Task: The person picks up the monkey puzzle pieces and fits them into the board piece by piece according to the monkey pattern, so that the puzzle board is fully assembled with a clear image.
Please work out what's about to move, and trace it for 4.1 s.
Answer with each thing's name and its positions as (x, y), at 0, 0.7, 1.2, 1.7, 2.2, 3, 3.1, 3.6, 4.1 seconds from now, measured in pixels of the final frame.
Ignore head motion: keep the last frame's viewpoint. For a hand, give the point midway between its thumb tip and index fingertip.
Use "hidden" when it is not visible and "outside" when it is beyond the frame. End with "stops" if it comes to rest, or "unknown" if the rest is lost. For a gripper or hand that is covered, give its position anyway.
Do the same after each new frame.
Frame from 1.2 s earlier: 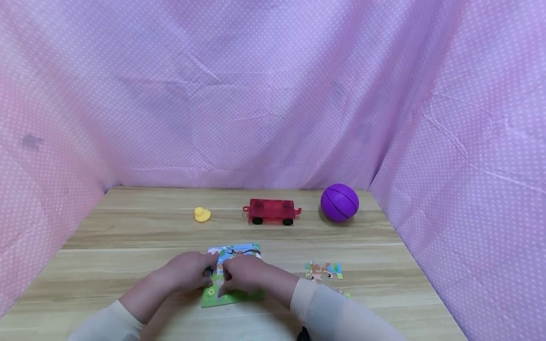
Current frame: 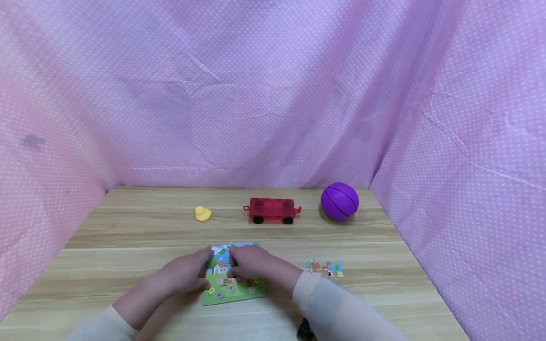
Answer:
puzzle piece with orange monkey body: (317, 267) (317, 267) (317, 267) (317, 267) (314, 267) (310, 268) (310, 267) (301, 262) (288, 257)
left hand: (208, 270) (212, 277) (213, 277) (213, 280) stops
right hand: (227, 275) (225, 277) (225, 280) (223, 286) (228, 282) (311, 274) (312, 276) (298, 270) (283, 261)

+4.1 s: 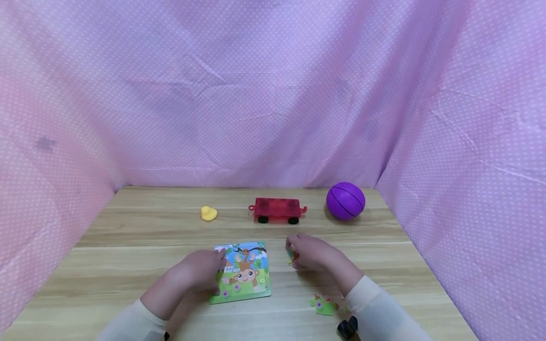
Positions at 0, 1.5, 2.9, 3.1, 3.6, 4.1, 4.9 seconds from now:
puzzle piece with orange monkey body: (293, 257) (240, 268) stops
green puzzle piece with pink flower: (324, 305) (324, 305) (324, 305) (324, 305) (324, 306) (303, 282) (291, 287)
right hand: (288, 261) (232, 280) (241, 289) (250, 288) (310, 299) (303, 290) (285, 284)

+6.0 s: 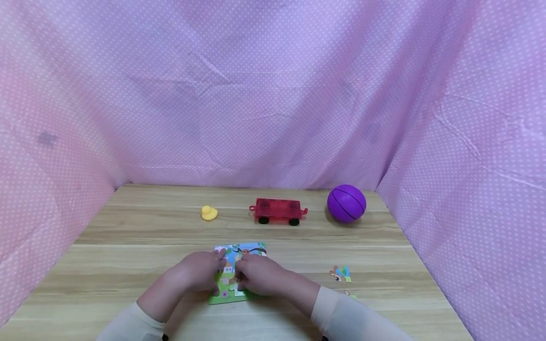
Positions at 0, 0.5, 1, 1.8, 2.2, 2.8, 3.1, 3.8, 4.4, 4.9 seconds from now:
puzzle piece with monkey eye and blue sky: (341, 273) (341, 273) (341, 273) (341, 273) (337, 270) (340, 277) (332, 273) (286, 259) (256, 267) (256, 268)
right hand: (234, 289) (231, 291) (238, 303) (276, 287) (336, 276) (343, 281) (335, 275) (290, 260) (255, 269) (248, 275)

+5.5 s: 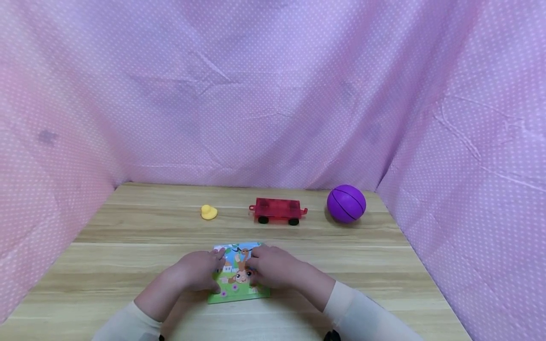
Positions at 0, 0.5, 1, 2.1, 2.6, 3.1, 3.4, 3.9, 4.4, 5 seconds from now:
green corner puzzle piece with monkey ear: (349, 303) (349, 303) (349, 303) (329, 295) (323, 288) (309, 277) (304, 276) (273, 275) (259, 282) (258, 288)
right hand: (246, 280) (251, 288) (299, 280) (321, 290) (320, 284) (310, 286) (302, 282) (269, 274) (250, 281) (250, 284)

